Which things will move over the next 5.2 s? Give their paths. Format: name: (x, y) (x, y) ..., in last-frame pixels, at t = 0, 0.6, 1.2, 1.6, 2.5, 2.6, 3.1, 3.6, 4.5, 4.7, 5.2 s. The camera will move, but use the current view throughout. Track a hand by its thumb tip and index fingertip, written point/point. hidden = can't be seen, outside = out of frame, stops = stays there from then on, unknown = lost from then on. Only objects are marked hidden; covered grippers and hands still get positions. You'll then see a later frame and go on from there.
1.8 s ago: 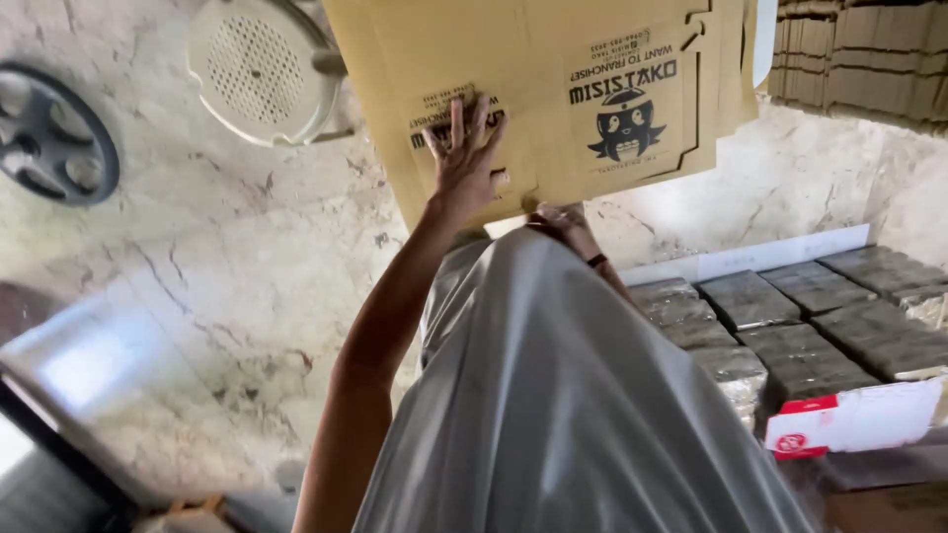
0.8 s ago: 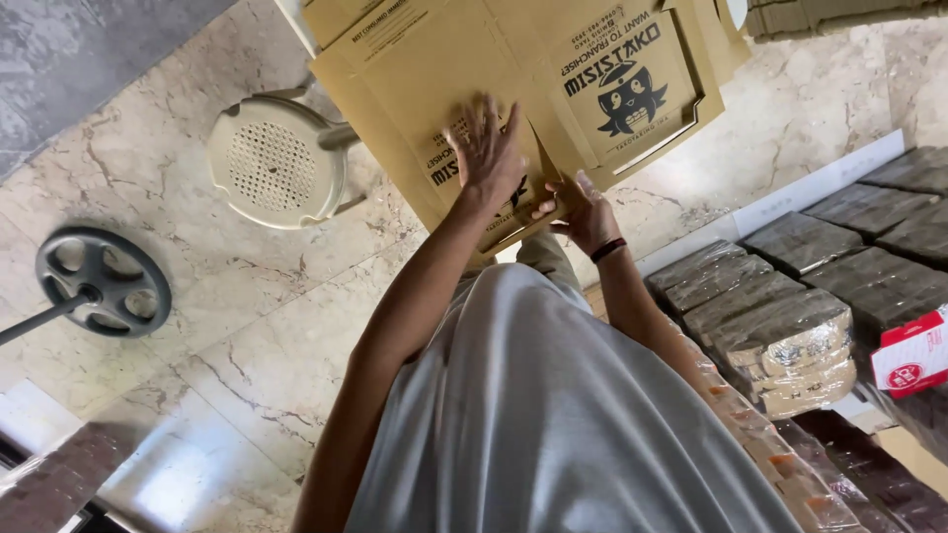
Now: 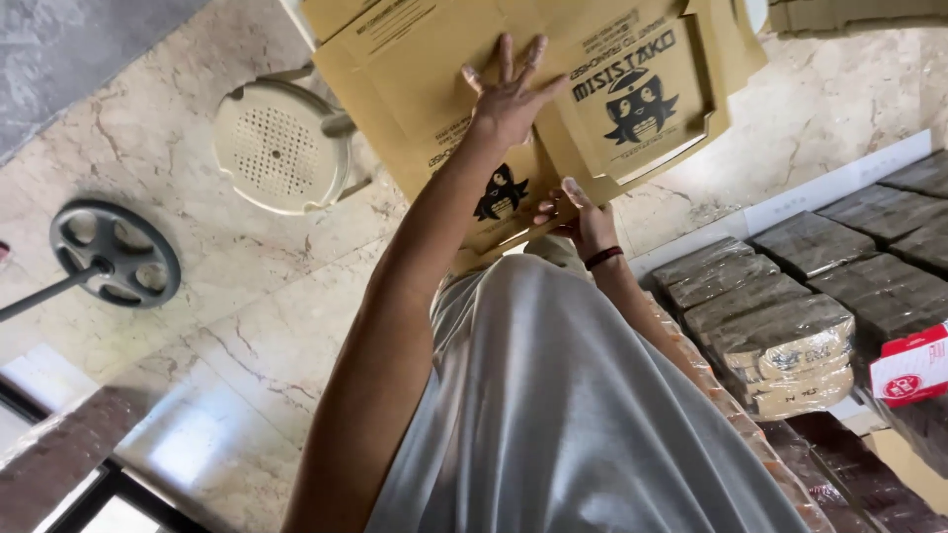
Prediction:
printed die-cut cardboard sheet: (511, 89) (534, 85) (516, 84) (496, 64) (510, 50) (511, 57) (495, 58) (494, 47) (499, 43) (523, 61) (516, 71)
left hand: (495, 117)/(563, 72) (473, 193)/(480, 118) (442, 167)/(406, 129) (423, 200)/(437, 211) (386, 164)/(426, 178) (387, 157)/(426, 171) (396, 157)/(430, 174) (390, 150)/(420, 169) (403, 136)/(427, 149) (375, 140)/(410, 146) (443, 222)/(459, 222)
right hand: (567, 178)/(552, 193) (479, 229)/(474, 256) (463, 239)/(467, 239) (462, 288)/(482, 295) (424, 154)/(457, 163) (410, 158)/(450, 167) (413, 147)/(444, 156) (392, 150)/(435, 154) (381, 125)/(401, 130) (416, 126)/(431, 125) (587, 110)/(604, 113)

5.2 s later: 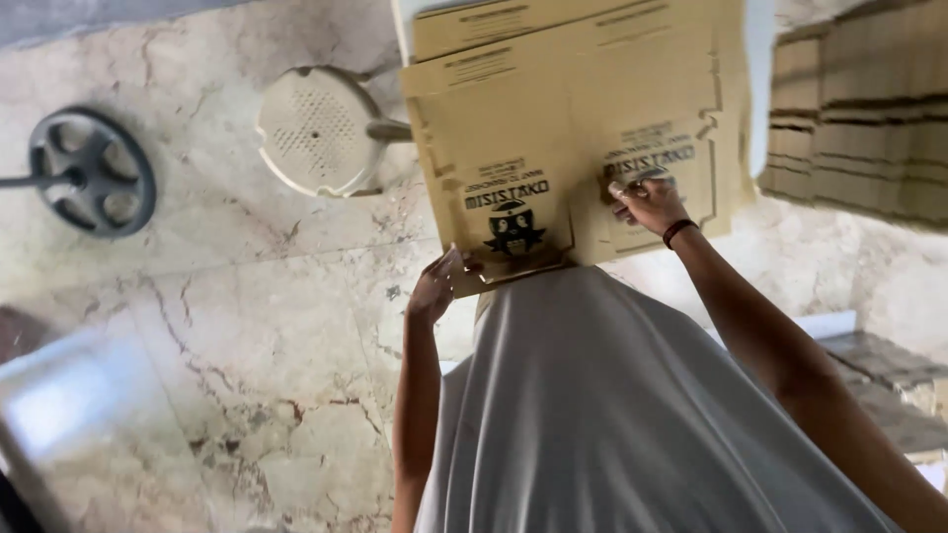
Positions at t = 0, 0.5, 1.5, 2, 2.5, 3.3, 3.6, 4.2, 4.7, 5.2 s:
left hand: (463, 237)/(473, 244) (470, 250)/(488, 256) (551, 163)/(492, 114) (545, 167)/(495, 115) (533, 172)/(491, 120) (586, 144)/(563, 176) (576, 142)/(592, 168) (570, 143)/(587, 167) (562, 143)/(576, 155) (564, 123)/(585, 143)
right hand: (607, 191)/(617, 199) (584, 193)/(600, 222) (566, 179)/(562, 204) (577, 167)/(565, 193) (569, 185)/(560, 209) (582, 149)/(603, 173) (583, 161)/(612, 173) (579, 153)/(616, 174) (574, 141)/(597, 156) (576, 133)/(584, 153)

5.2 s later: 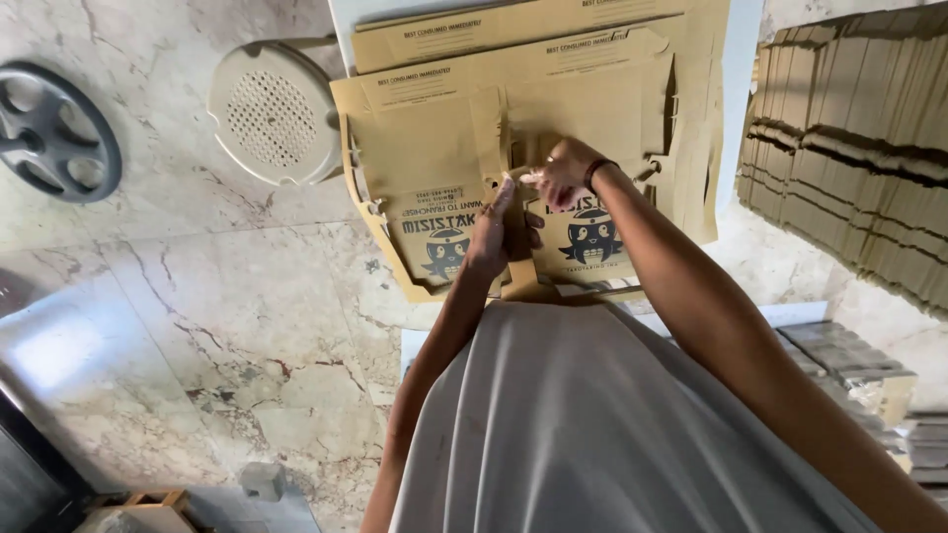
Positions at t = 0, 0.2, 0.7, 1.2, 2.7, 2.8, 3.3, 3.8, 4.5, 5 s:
printed die-cut cardboard sheet: (507, 163) (510, 161) (514, 147) (517, 185) (608, 302) (594, 277) (526, 220) (550, 229) (536, 199) (520, 156)
left hand: (509, 173)/(534, 189) (517, 173)/(539, 190) (529, 191)/(524, 204) (485, 157)/(468, 122) (506, 306)/(513, 248) (480, 295)/(468, 242) (527, 315)/(507, 303) (454, 306)/(440, 300) (421, 306)/(393, 286) (513, 252)/(495, 213)
right hand: (531, 166)/(539, 186) (511, 156)/(523, 153) (513, 163)/(530, 169) (642, 281)/(618, 291) (695, 329)/(699, 300) (720, 293)/(724, 267) (707, 279)/(752, 255) (672, 317)/(674, 297) (664, 271)/(666, 264) (661, 258)/(657, 254)

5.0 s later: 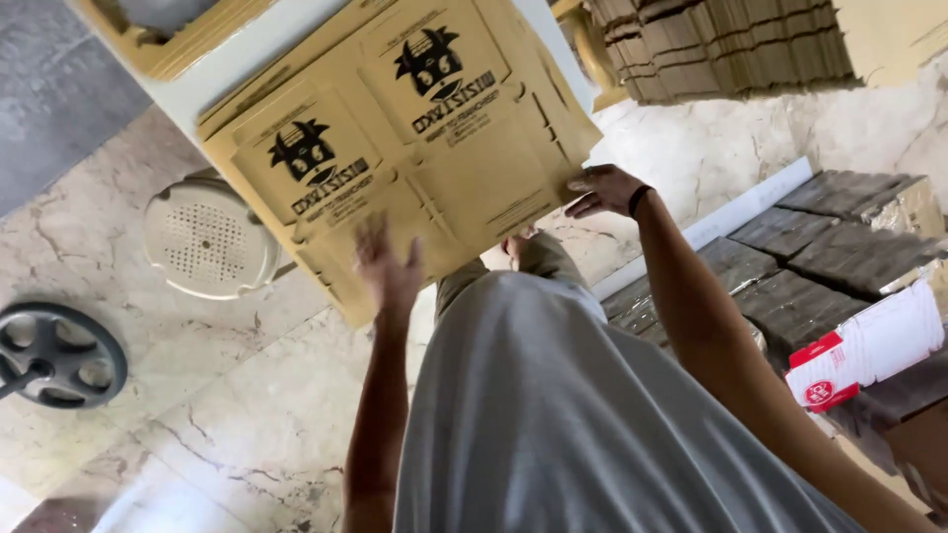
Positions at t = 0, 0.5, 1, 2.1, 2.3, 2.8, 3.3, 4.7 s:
printed die-cut cardboard sheet: (400, 155) (417, 165) (416, 159) (415, 160) (413, 154) (421, 150) (417, 158) (413, 165)
left hand: (423, 236)/(385, 208) (564, 167)/(512, 111) (567, 182)/(516, 114) (556, 182)/(519, 115) (557, 183)/(522, 115) (540, 173)/(523, 112) (507, 183)/(524, 137) (468, 199)/(523, 202)
right hand: (571, 178)/(570, 180) (572, 186)/(586, 196) (567, 178)/(567, 176) (561, 173)/(579, 196) (565, 172)/(583, 197) (560, 183)/(588, 200) (554, 197)/(546, 213) (475, 241)/(477, 262)

